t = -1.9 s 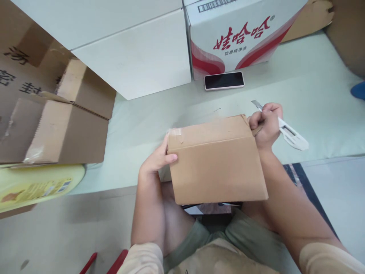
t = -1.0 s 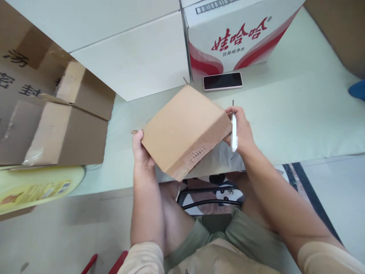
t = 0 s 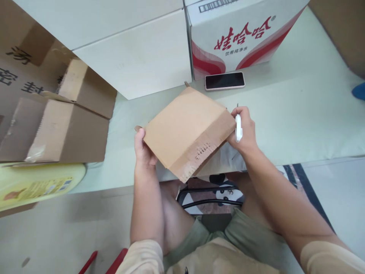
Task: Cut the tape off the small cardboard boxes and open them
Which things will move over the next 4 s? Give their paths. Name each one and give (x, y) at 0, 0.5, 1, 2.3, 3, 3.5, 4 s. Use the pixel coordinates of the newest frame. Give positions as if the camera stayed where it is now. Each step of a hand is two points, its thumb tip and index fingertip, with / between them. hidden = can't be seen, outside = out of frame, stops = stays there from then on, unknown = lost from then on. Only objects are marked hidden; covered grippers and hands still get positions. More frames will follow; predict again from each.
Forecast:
small brown cardboard box with tabbed flaps: (188, 132) (182, 118) (190, 115) (194, 123) (187, 141) hidden hidden
white utility knife: (238, 126) (252, 136) hidden (210, 154) (247, 122) hidden hidden
left hand: (142, 126)/(152, 127) (133, 126)/(148, 122) (149, 125)/(161, 122) (145, 126)/(158, 124) (127, 136)/(151, 129) (142, 129)/(164, 128) (182, 127)/(186, 133)
right hand: (221, 125)/(231, 117) (231, 123)/(248, 125) unknown

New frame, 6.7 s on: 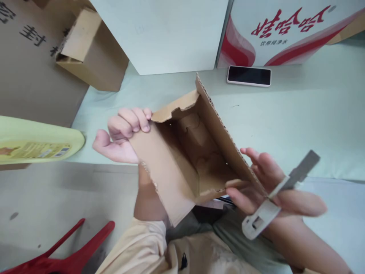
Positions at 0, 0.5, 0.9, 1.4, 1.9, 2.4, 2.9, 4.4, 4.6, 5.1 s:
small brown cardboard box with taped seam: (191, 152) (193, 147) (202, 144) (185, 137) (180, 100) (201, 99) (203, 146) (228, 152) stops
white utility knife: hidden (246, 175) (258, 172) (241, 150) (265, 151) (244, 168) (229, 164) (266, 162) (265, 160) (272, 172)
left hand: (88, 121)/(126, 138) (129, 105)/(159, 112) (191, 119)/(185, 115) (162, 115)/(163, 109) (138, 104)/(169, 103) (171, 116)/(180, 104) (195, 136)/(200, 109) (216, 141)/(219, 124) stops

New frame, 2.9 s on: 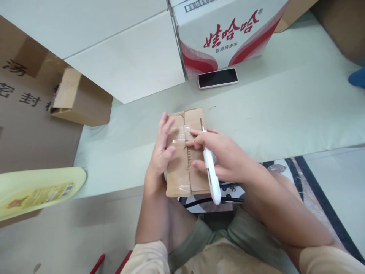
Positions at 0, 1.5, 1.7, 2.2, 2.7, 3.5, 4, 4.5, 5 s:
small brown cardboard box with taped seam: (187, 154) (209, 154) (209, 154) (209, 154) (205, 150) (202, 123) (200, 122) (203, 119) (203, 119)
white utility knife: (210, 166) (240, 156) (239, 154) (246, 164) (249, 150) (243, 151) (245, 157) (248, 169) (257, 170)
left hand: (176, 147)/(177, 122) (195, 147)/(197, 130) (196, 148)/(197, 131) (195, 147)/(198, 132) (238, 218)/(228, 154) (194, 149)/(191, 135) (195, 152)/(194, 127) (198, 151)/(187, 122) (197, 152)/(186, 122)
right hand: (192, 162)/(195, 154) (206, 137)/(208, 135) (207, 137)/(208, 136) (215, 148)/(219, 152) (212, 132)/(219, 124) (211, 132)/(218, 122) (216, 140)/(210, 131) (212, 140)/(211, 138) (216, 141)/(214, 141)

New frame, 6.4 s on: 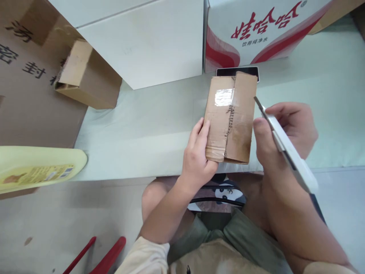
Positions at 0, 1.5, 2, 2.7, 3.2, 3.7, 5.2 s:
small brown cardboard box with taped seam: (230, 118) (239, 122) (239, 123) (237, 122) (238, 122) (252, 128) (246, 127)
white utility knife: (286, 147) (278, 149) (279, 147) (290, 154) (308, 156) (328, 158) (302, 149)
left hand: (212, 152)/(210, 120) (237, 169)/(251, 157) (237, 168)/(251, 156) (233, 167)/(249, 155) (230, 164)/(230, 136) (229, 164)/(234, 136) (228, 160)/(236, 137)
right hand: (253, 119)/(263, 115) (255, 127)/(258, 119) (252, 125)/(258, 115) (255, 133)/(252, 125) unknown

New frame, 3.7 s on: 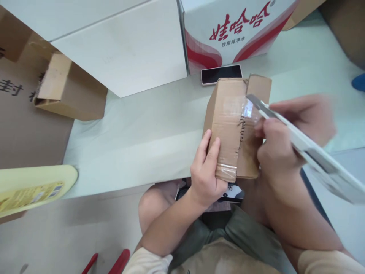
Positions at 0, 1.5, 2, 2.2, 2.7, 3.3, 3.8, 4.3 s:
small brown cardboard box with taped seam: (237, 127) (232, 126) (231, 126) (229, 127) (227, 128) (229, 126) (235, 128) (237, 130)
white utility knife: (308, 150) (285, 143) (271, 137) (268, 136) (265, 140) (289, 156) (293, 149) (279, 146)
left hand: (220, 164)/(220, 137) (219, 160)/(223, 137) (219, 161)/(225, 139) (218, 162)/(225, 140) (216, 162)/(221, 140) (212, 155)/(202, 128) (217, 155)/(208, 128) (216, 157)/(211, 128)
right hand: (263, 129)/(262, 116) (251, 123)/(250, 115) (243, 117)/(246, 110) (241, 117)/(243, 112) (236, 124)/(235, 121) (241, 134)/(238, 131) (257, 126)/(257, 121) (249, 126)/(250, 124)

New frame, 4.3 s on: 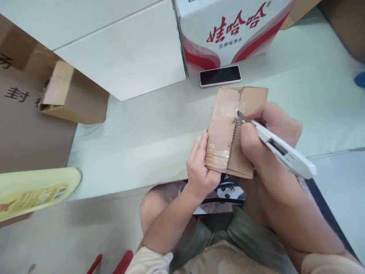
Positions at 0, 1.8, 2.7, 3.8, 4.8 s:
small brown cardboard box with taped seam: (236, 132) (231, 139) (232, 147) (234, 143) (226, 131)
white utility knife: (277, 147) hidden (306, 137) (325, 101) (314, 104)
left hand: (215, 159)/(209, 130) (199, 153)/(201, 136) (199, 159)/(207, 142) (203, 156)/(212, 141) (179, 135)/(185, 135)

